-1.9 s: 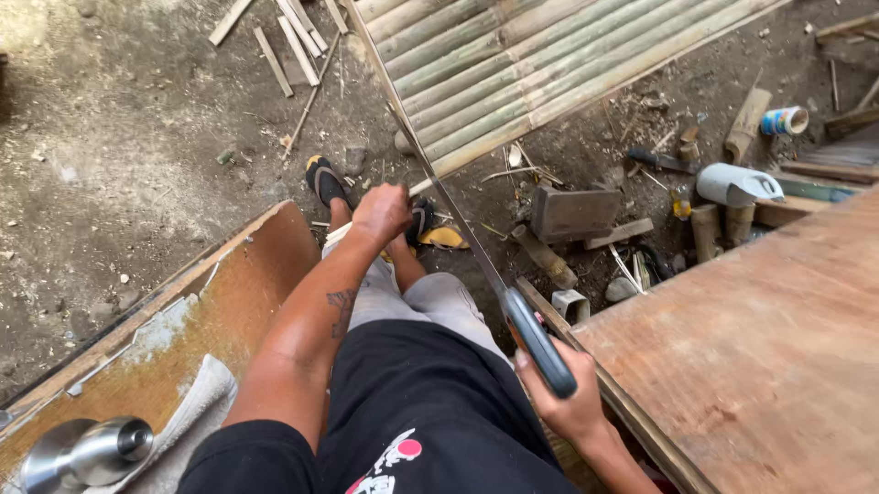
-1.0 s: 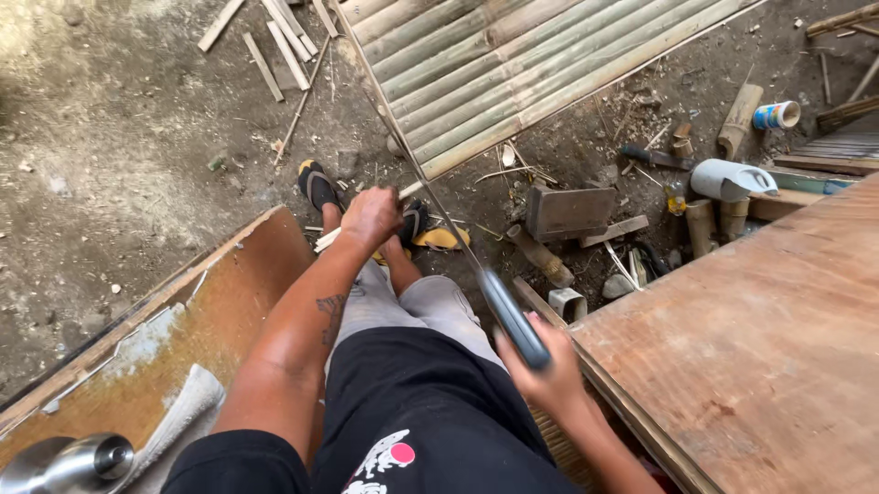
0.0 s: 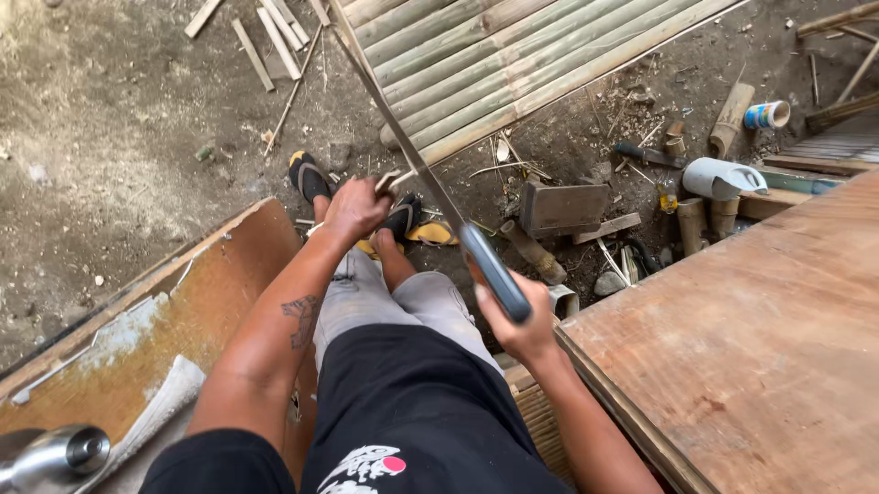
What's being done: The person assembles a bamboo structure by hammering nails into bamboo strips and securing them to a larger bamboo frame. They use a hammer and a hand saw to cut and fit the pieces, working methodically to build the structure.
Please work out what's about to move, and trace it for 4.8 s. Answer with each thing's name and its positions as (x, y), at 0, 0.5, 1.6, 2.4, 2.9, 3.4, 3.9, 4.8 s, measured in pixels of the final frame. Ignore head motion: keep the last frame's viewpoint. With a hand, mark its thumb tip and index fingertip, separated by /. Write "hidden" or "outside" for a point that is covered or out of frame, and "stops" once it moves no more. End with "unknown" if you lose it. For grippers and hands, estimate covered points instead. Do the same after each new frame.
hand saw: (423, 170) (441, 211) (394, 122) (421, 175) (468, 152) (499, 85) (706, 130) outside
short bamboo strip pieces: (357, 203) (364, 203) (351, 198) (333, 193) (298, 115) (258, 21) stops
left hand: (389, 191)/(381, 190) (392, 200)/(379, 194) (387, 194)/(376, 191) (357, 195)/(343, 195) (349, 141)/(352, 123) (430, 201)/(430, 196) (502, 178)/(494, 172) (604, 145)/(599, 144)
right hand: (481, 290)/(478, 278) (501, 339)/(498, 313) (439, 243)/(444, 229) (477, 300)/(480, 294) (535, 305)/(540, 312) (577, 237)/(584, 238) (773, 256)/(774, 248) (837, 165)/(831, 170)

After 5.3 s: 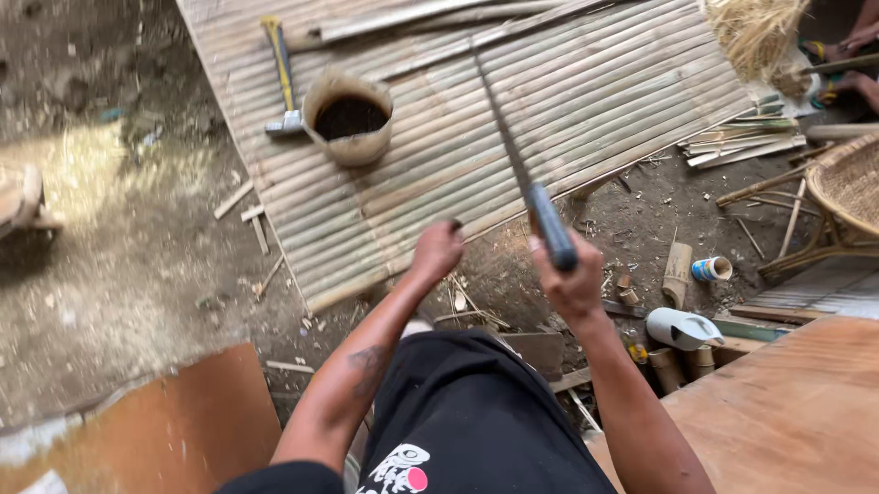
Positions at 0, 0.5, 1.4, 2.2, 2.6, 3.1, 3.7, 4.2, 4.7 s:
hand saw: (519, 167) (476, 134) (513, 86) stops
bundle of long bamboo strips: (474, 22) (474, 22) (474, 22) (474, 22) (474, 22) outside outside outside outside
left hand: (457, 232)/(459, 222) (493, 178)/(494, 176) (677, 105)/(679, 102) (761, 5)/(746, 7) outside/(648, 21) outside outside outside outside
right hand: (537, 244)/(542, 244) (553, 205)/(532, 188) (722, 107)/(718, 103) outside outside outside outside outside outside

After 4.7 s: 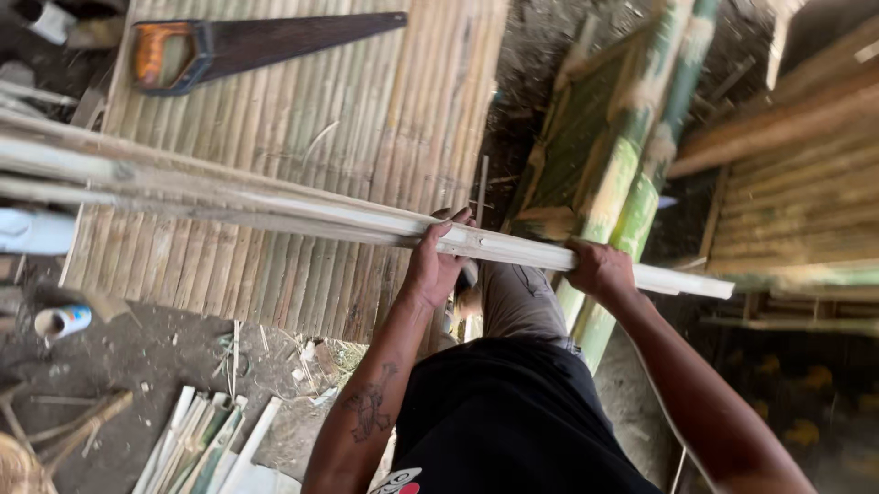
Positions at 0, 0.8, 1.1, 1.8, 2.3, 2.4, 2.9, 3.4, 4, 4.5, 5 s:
bundle of long bamboo strips: (261, 203) (380, 242) (374, 232) (396, 176) (389, 186) (390, 183) (387, 228) (402, 196) (407, 177) (394, 159) (392, 167)
left hand: (447, 225)/(464, 213) (418, 75)/(418, 72) (453, 22)/(463, 31) (454, 20)/(413, 7) (450, 3)/(423, 5) (416, 18)/(406, 23) (372, 49)/(345, 15) (399, 30)/(387, 34) (374, 41)/(362, 38) (413, 45)/(400, 49) (381, 66)/(379, 66)
right hand: (565, 269)/(567, 255) outside outside outside outside outside outside outside outside outside outside

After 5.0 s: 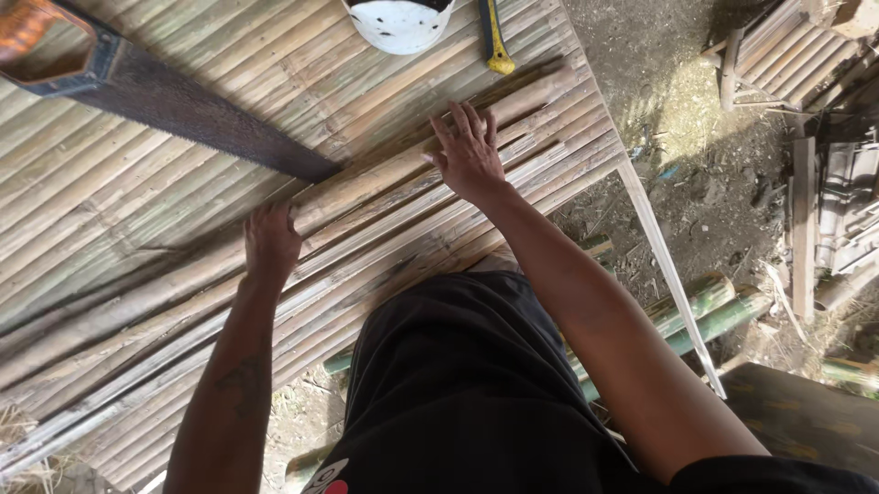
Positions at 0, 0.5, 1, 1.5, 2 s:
bundle of long bamboo strips: (254, 274) (265, 264) (308, 235) (331, 225) (342, 220)
left hand: (290, 214)/(290, 210) (316, 224)/(292, 210) (323, 219)/(313, 187) (394, 187)/(382, 146) (431, 190)/(392, 151)
right hand: (430, 157)/(429, 116) (439, 173)/(443, 123) (556, 78)/(556, 58) (557, 63)/(558, 52) (557, 67)/(556, 56)

